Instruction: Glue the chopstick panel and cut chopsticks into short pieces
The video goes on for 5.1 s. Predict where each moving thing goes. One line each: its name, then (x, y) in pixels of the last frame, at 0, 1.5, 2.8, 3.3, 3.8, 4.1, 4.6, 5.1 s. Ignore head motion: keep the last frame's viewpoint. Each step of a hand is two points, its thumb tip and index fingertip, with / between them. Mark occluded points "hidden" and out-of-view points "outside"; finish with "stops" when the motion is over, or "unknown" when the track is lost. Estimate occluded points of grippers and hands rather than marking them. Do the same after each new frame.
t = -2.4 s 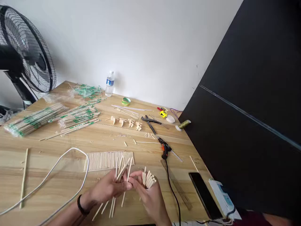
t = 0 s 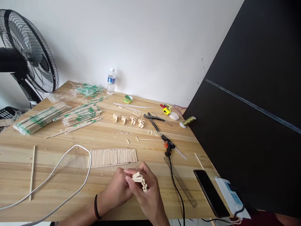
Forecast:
bundle of bare wooden chopsticks: (141, 181) (163, 188) (159, 182) (160, 182) (166, 181) (164, 186) (153, 197) (149, 199)
bunch of chopsticks in green-printed wrappers: hidden (81, 114) (87, 104) (69, 91) (120, 145) (136, 172) (133, 178) (131, 181)
left hand: (137, 181)/(134, 188) (91, 125)/(88, 117) (91, 108)/(88, 110) (80, 91)/(78, 96) (124, 148)/(124, 158) (144, 180)/(142, 189) (139, 184)/(145, 186) (137, 187)/(142, 181)
right hand: (128, 179)/(125, 172) (154, 175)/(157, 189) (150, 168)/(152, 182) (153, 168)/(153, 182) (154, 171)/(144, 167) (140, 173)/(139, 178) (138, 180)/(133, 184) (135, 181)/(128, 179)

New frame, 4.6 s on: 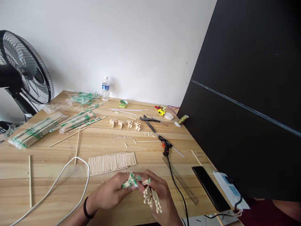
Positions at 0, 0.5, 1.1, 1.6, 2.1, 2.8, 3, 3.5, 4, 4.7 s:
bundle of bare wooden chopsticks: (152, 198) (148, 200) (152, 204) (151, 205) (147, 202) (143, 197) (141, 200) (159, 195) (152, 182) (151, 163)
left hand: (139, 187)/(145, 189) (137, 190)/(142, 184) (133, 184)/(143, 175) (133, 184)/(143, 176) (132, 185)/(140, 178) (142, 186)/(149, 181) (141, 186)/(148, 185) (138, 182)/(138, 189) (138, 180)/(138, 196) (138, 175)/(138, 193)
right hand: (136, 183)/(133, 187) (134, 184)/(127, 183) (133, 185)/(128, 183) (133, 185)/(129, 184) (134, 185)/(130, 189) (133, 184)/(127, 175) (131, 186)/(126, 180) (140, 188)/(133, 174) (133, 177)/(127, 173) (136, 159)/(137, 172)

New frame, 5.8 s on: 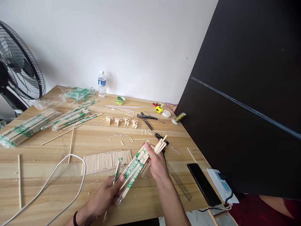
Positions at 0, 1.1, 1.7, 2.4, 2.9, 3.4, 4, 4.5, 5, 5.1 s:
bundle of bare wooden chopsticks: (154, 154) (162, 149) (171, 149) (167, 152) (162, 152) (164, 153) (161, 151) (151, 154) (160, 157) (170, 155)
bunch of chopsticks in green-printed wrappers: (131, 173) (134, 170) (132, 179) (128, 184) (125, 184) (124, 184) (129, 182) (127, 183) (124, 188) (121, 190)
right hand: (146, 142)/(142, 146) (157, 138)/(153, 142) (167, 136)/(162, 142) (163, 141)/(157, 145) (158, 141)/(153, 145) (163, 141)/(158, 146) (157, 142)/(153, 148) (146, 143)/(146, 150) (166, 138)/(165, 149) (178, 137)/(175, 150)

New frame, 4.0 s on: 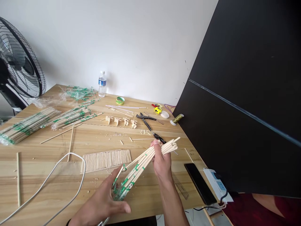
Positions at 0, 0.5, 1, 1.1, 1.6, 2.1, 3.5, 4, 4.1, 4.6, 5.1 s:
bundle of bare wooden chopsticks: (160, 150) (150, 153) (159, 156) (168, 154) (163, 156) (170, 163) hidden hidden hidden (151, 168) (151, 169)
bunch of chopsticks in green-printed wrappers: (128, 180) (127, 180) (123, 186) (120, 188) (125, 180) (94, 153) (76, 93) hidden hidden hidden hidden
bunch of chopsticks in green-printed wrappers: hidden hidden hidden hidden hidden (80, 121) (80, 121) (80, 121) (80, 121) (80, 120) (77, 116)
left hand: (130, 205)/(125, 165) (133, 184)/(131, 191) (128, 188)/(127, 201) (124, 191)/(121, 206) (131, 185)/(125, 198) (106, 151)/(97, 162) (75, 97)/(72, 93) (75, 122)/(69, 121) (73, 128)/(70, 125) (75, 125)/(74, 122) (85, 122)/(84, 119)
right hand: (156, 141)/(152, 147) (146, 142)/(146, 149) (165, 137)/(163, 149) (177, 136)/(174, 149) (172, 137)/(169, 150) (174, 148)/(170, 162) unknown

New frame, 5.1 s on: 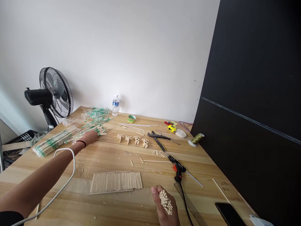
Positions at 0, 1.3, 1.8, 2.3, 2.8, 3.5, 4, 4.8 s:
bundle of bare wooden chopsticks: (165, 202) (143, 202) (131, 213) (165, 215) (177, 217) (172, 217) outside outside
bunch of chopsticks in green-printed wrappers: (94, 132) (122, 161) (119, 160) (109, 153) (140, 190) (144, 203) (142, 217) (147, 209)
single bare wooden chopstick: hidden (125, 210) (129, 208) (163, 186) (194, 211) hidden hidden hidden
left hand: (100, 138)/(99, 135) (130, 166)/(129, 177) (124, 160)/(125, 162) (115, 154)/(121, 163) (143, 199)/(145, 205) (148, 206)/(149, 219) unknown
right hand: (153, 188)/(159, 203) (131, 199)/(135, 206) (129, 219)/(132, 221) (153, 207)/(150, 211) (163, 201)/(166, 214) (147, 211)/(144, 195) (138, 222)/(135, 208) (143, 207)/(140, 207)

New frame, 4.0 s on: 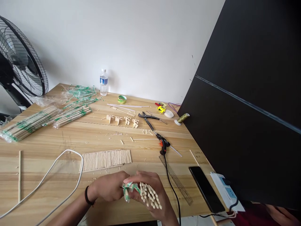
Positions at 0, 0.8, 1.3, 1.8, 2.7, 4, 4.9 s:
bundle of bare wooden chopsticks: (150, 195) (149, 195) (147, 200) (142, 186) (142, 202) (155, 159) (154, 160)
bunch of chopsticks in green-printed wrappers: (130, 189) (135, 180) (136, 185) (131, 174) (130, 187) (134, 169) (131, 177)
right hand: (126, 194)/(123, 183) (131, 180)/(129, 180) (129, 184)/(126, 183) (127, 180)/(125, 178) (128, 184)/(125, 182) (145, 148)/(142, 151) (147, 149)/(147, 153)

